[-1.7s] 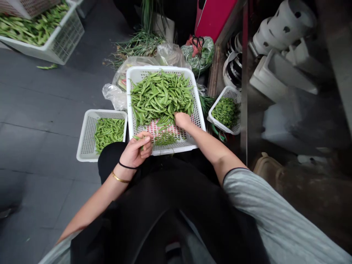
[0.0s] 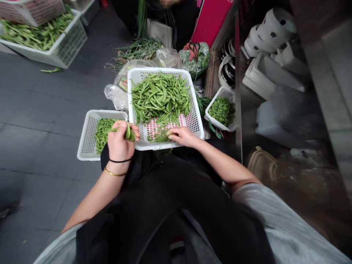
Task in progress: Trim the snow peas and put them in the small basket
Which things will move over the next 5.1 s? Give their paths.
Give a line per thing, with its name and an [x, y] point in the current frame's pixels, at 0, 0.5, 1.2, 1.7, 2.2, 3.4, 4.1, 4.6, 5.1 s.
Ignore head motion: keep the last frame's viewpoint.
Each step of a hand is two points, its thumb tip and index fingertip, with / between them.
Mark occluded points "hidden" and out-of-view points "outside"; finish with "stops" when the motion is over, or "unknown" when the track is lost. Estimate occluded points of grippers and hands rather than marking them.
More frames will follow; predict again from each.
handful of snow peas: [128, 133] [132, 136] [154, 156] [141, 140] [158, 160] [143, 136] [145, 147] [152, 156] [157, 156]
left hand: [130, 124]/[132, 128] [149, 133]/[148, 136] [165, 152]/[164, 157] [154, 139]/[149, 142] [164, 163]/[160, 161] [158, 137]/[156, 133] [161, 140]/[156, 141] [164, 156]/[162, 156] [167, 157]/[165, 157]
right hand: [169, 139]/[166, 137] [173, 120]/[176, 124] [165, 143]/[168, 145] [178, 131]/[180, 134] [164, 157]/[168, 156] [169, 133]/[168, 134] [165, 151]/[168, 151] [184, 142]/[184, 140] [171, 152]/[172, 155]

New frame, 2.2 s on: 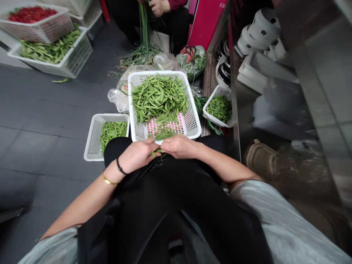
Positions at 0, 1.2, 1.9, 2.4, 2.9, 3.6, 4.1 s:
handful of snow peas: [156, 153] [142, 132] [142, 141] [149, 148] [153, 148] [126, 136] [138, 137]
left hand: [160, 155]/[157, 153] [155, 132]/[153, 130] [157, 134]/[153, 135] [160, 148]/[158, 149] [163, 148]/[161, 149] [130, 128]/[130, 131] [147, 132]/[150, 131]
right hand: [161, 150]/[166, 150] [167, 129]/[166, 131] [161, 144]/[165, 145] [178, 134]/[179, 133] [166, 144]/[168, 147] [172, 156]/[176, 159] [177, 124]/[177, 122]

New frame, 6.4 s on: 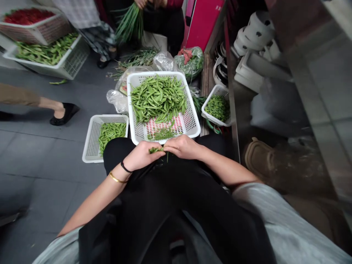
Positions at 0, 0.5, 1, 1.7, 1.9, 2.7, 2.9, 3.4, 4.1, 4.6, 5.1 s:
handful of snow peas: [156, 150] [136, 137] [143, 141] [151, 148] [151, 148] [144, 141] [152, 151] [137, 137] [152, 138] [151, 160] [158, 158]
left hand: [166, 153]/[162, 155] [140, 128]/[140, 134] [154, 133]/[155, 135] [161, 145]/[160, 146] [161, 145]/[160, 145] [155, 139]/[152, 138] [158, 151]/[157, 146] [145, 127]/[145, 131] [162, 133]/[158, 136] [159, 161]/[159, 163] [165, 163]/[159, 164]
right hand: [164, 150]/[166, 151] [176, 128]/[175, 129] [172, 120]/[172, 119] [162, 138]/[164, 142] [164, 137]/[164, 137] [166, 147]/[166, 145] [164, 151]/[168, 154] [172, 138]/[173, 138] [169, 140]/[172, 139] [183, 136]/[182, 140] [166, 158]/[171, 160]

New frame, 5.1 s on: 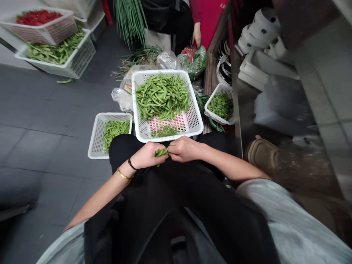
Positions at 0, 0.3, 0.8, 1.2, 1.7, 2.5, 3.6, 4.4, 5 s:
handful of snow peas: [161, 153] [156, 139] [135, 124] [140, 127] [154, 134] [152, 144] [141, 132] [156, 142] [156, 146]
left hand: [169, 157]/[163, 159] [163, 136]/[164, 139] [137, 119]/[142, 120] [147, 127]/[146, 127] [164, 131]/[161, 132] [161, 145]/[163, 139] [144, 127]/[147, 126] [166, 142]/[164, 141] [165, 143]/[162, 142]
right hand: [170, 153]/[174, 155] [168, 133]/[169, 140] [171, 140]/[170, 140] [173, 120]/[177, 117] [165, 140]/[168, 137] [176, 135]/[177, 132] [172, 119]/[176, 119] [164, 144]/[168, 142] [163, 139]/[164, 141]

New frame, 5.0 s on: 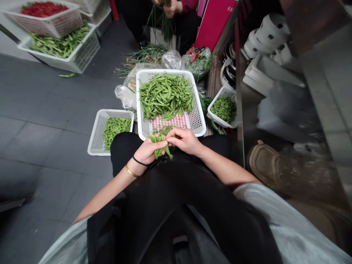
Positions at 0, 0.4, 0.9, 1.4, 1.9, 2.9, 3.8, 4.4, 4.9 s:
handful of snow peas: [159, 145] [146, 136] [162, 153] [135, 129] [142, 132] [154, 134] [155, 141] [158, 143] hidden
left hand: [169, 143]/[165, 142] [158, 131]/[154, 131] [164, 155]/[164, 150] [145, 124]/[144, 124] [153, 131]/[149, 132] [164, 130]/[162, 126] [164, 141]/[162, 140] [172, 148]/[167, 144] unknown
right hand: [166, 139]/[168, 141] [180, 133]/[180, 135] [171, 150]/[175, 151] [181, 132]/[177, 129] [176, 123]/[174, 121] [166, 135]/[169, 140] [184, 124]/[184, 127] [169, 137]/[169, 141] [177, 124]/[176, 126]

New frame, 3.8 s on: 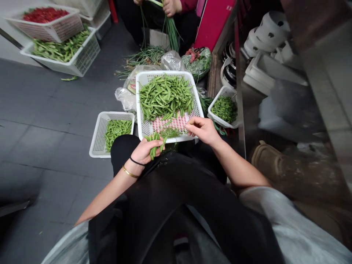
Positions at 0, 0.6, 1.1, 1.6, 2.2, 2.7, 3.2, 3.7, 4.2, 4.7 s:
green snow pea pod: hidden hidden hidden [166, 115] [168, 136] [168, 144] [168, 131] [153, 130] [156, 129] [152, 128]
left hand: [165, 144]/[163, 143] [172, 151]/[168, 147] unknown
right hand: [184, 126]/[185, 129] [170, 140]/[169, 144] [177, 126]/[177, 127] [170, 122]/[170, 120] [175, 141]/[174, 141] [186, 126]/[185, 126] [177, 128]/[176, 133] [174, 118]/[177, 119] [177, 119]/[179, 123] [174, 120]/[174, 115]

